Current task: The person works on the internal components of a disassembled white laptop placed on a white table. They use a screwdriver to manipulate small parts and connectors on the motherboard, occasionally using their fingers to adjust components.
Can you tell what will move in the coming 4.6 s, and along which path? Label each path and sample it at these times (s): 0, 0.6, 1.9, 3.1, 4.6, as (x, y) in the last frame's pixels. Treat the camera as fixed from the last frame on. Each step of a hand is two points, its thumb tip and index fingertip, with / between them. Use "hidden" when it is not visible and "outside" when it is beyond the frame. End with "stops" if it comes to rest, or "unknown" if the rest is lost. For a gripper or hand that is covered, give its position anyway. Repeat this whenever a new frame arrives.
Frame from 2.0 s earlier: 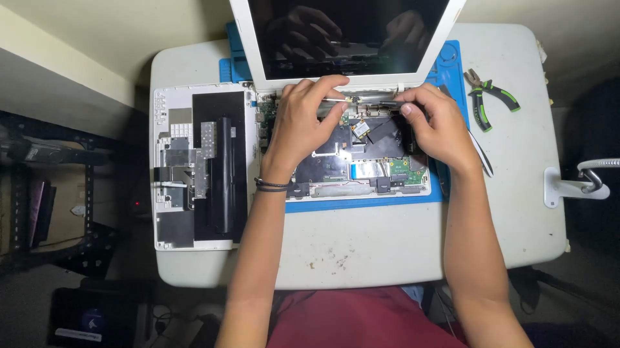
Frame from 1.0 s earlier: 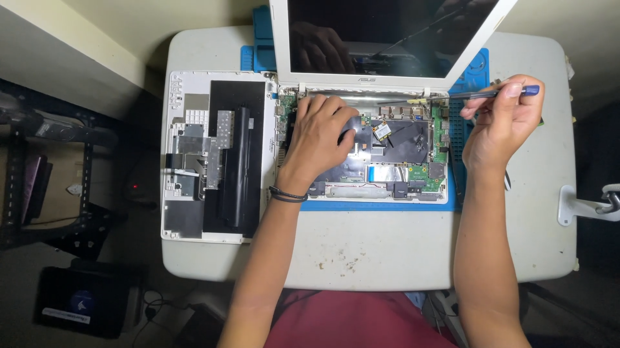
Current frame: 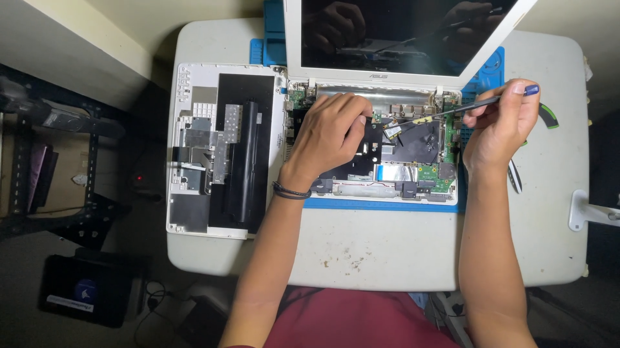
precision screwdriver with blue cap: (458, 110) (467, 110) (463, 94) (360, 111) (461, 119)
black plastic shielding sheet with cutouts: (353, 153) (352, 142) (356, 91) (240, 128) (266, 120)
left hand: (359, 117)/(366, 118) (347, 103)/(356, 101) (325, 83)/(317, 78) (232, 121)/(223, 101) (358, 136)/(370, 117)
right hand: (521, 82)/(504, 94) (536, 82)/(512, 95) (509, 79)/(503, 90) (386, 114)/(385, 108) (519, 107)/(503, 108)

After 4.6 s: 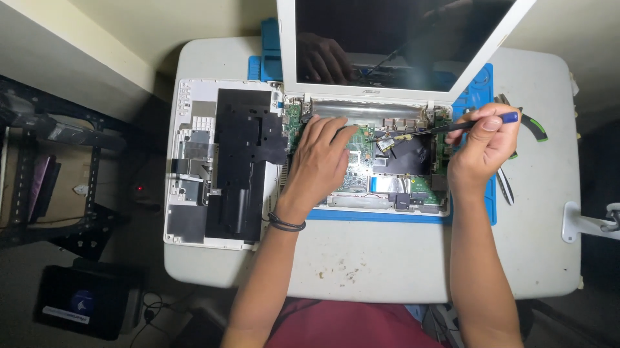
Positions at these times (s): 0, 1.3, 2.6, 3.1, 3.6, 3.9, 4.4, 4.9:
precision screwdriver with blue cap: (442, 130) (406, 111) (394, 90) (403, 85) (406, 88) (410, 91) (407, 100) (412, 102)
left hand: (344, 148)/(355, 130) (391, 120)/(404, 99) (390, 105)/(365, 111) (392, 108)/(394, 100) (394, 109)/(391, 106) (399, 107)/(400, 98) (394, 106)/(406, 103) (403, 116)/(408, 97)
right hand: (494, 117)/(481, 118) (400, 105)/(398, 106) (386, 86)/(386, 72) (409, 76)/(394, 63) (400, 87)/(397, 63) (420, 81)/(406, 54) (419, 82)/(414, 66) (428, 101)/(414, 92)

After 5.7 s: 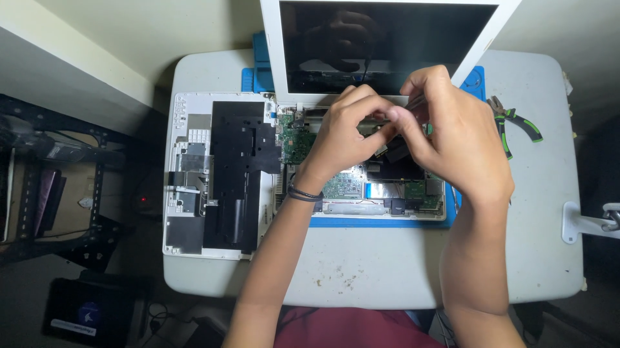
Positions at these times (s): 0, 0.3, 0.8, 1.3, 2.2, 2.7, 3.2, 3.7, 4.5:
precision screwdriver with blue cap: (407, 108) (406, 109) (441, 101) (447, 100) (413, 109) (397, 145) (388, 155) (392, 159) (384, 168)
left hand: (399, 121)/(392, 120) (397, 128)/(401, 113) (361, 138)/(367, 135) (383, 125)/(386, 119) (351, 106)/(361, 102) (365, 130)/(371, 130) (366, 139)/(372, 136) (377, 165)/(387, 158) (386, 178)/(381, 170)
right hand: (395, 110)/(414, 96) (415, 106)/(415, 99) (463, 79)/(482, 78) (474, 74)/(497, 71) (430, 98)/(435, 95) (412, 129)/(410, 127) (401, 141)/(398, 140) (383, 166)/(385, 165) (382, 173)/(385, 176)

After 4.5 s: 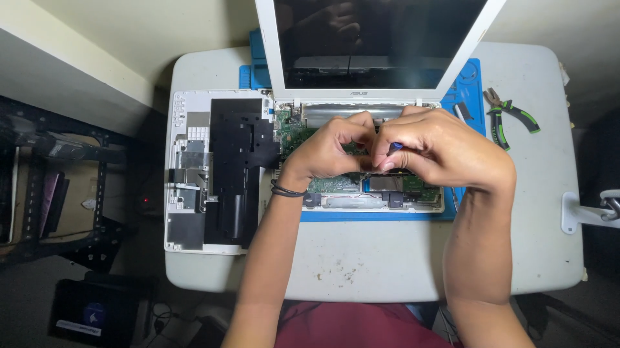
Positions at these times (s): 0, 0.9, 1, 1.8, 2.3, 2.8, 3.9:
precision screwdriver with blue cap: (381, 159) (379, 146) (378, 144) (381, 140) (389, 148) (380, 143) (383, 147)
left hand: (384, 169)/(379, 162) (388, 163)/(373, 149) (375, 153)/(388, 151) (380, 155)/(383, 143) (387, 160)/(385, 152) (384, 153)/(374, 145) (380, 154)/(385, 145)
right hand: (378, 163)/(382, 167) (376, 150)/(374, 139) (381, 136)/(373, 139) (381, 138)/(376, 137) (396, 138)/(385, 146) (385, 133)/(373, 132) (389, 139)/(383, 139)

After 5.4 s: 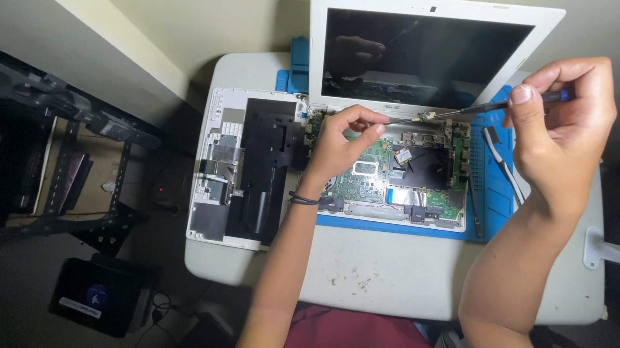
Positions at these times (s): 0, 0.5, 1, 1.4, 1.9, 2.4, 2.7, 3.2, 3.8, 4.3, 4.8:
precision screwdriver with blue cap: (484, 108) (441, 112) (445, 113) (423, 134) (391, 152) (393, 150) (383, 160) (384, 142) (390, 138) (384, 136) (389, 138)
left hand: (380, 126)/(387, 123) (392, 131)/(398, 122) (389, 130)/(393, 114) (373, 120)/(385, 115) (386, 145)/(397, 147) (385, 152)/(400, 150) (384, 159)/(383, 159) (385, 160)/(373, 142) (390, 155)/(384, 148) (377, 145)/(392, 146) (383, 149)/(386, 143)
right hand: (518, 79)/(539, 85) (463, 90)/(482, 93) (467, 91)/(491, 88) (433, 120)/(440, 126) (399, 137)/(406, 138) (393, 142)/(398, 144) (384, 149)/(387, 154) (373, 141)/(378, 132) (384, 134)/(377, 110) (391, 126)/(377, 103) (396, 130)/(381, 99)

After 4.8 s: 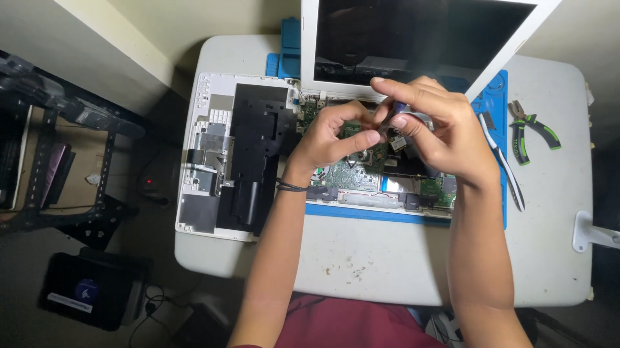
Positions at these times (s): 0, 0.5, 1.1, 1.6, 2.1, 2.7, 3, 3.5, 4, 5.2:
precision screwdriver with blue cap: (386, 124) (387, 121) (389, 118) (393, 124) (477, 89) (440, 95) (440, 96) (435, 100) (368, 145) (360, 154)
left hand: (378, 136)/(381, 129) (386, 138)/(370, 135) (378, 130)/(388, 130) (370, 124)/(376, 122) (380, 129)/(384, 125) (385, 120)/(384, 119) (390, 126)/(389, 121) (384, 122)/(389, 120) (344, 101)/(358, 101) (349, 111)/(359, 114)
right hand: (392, 115)/(377, 83) (387, 116)/(379, 85) (400, 103)/(384, 83) (407, 99)/(409, 86) (533, 48)/(556, 46) (471, 61)/(488, 57) (471, 63)/(488, 57) (459, 71)/(484, 49) (374, 125)/(376, 118) (361, 140)/(361, 136)

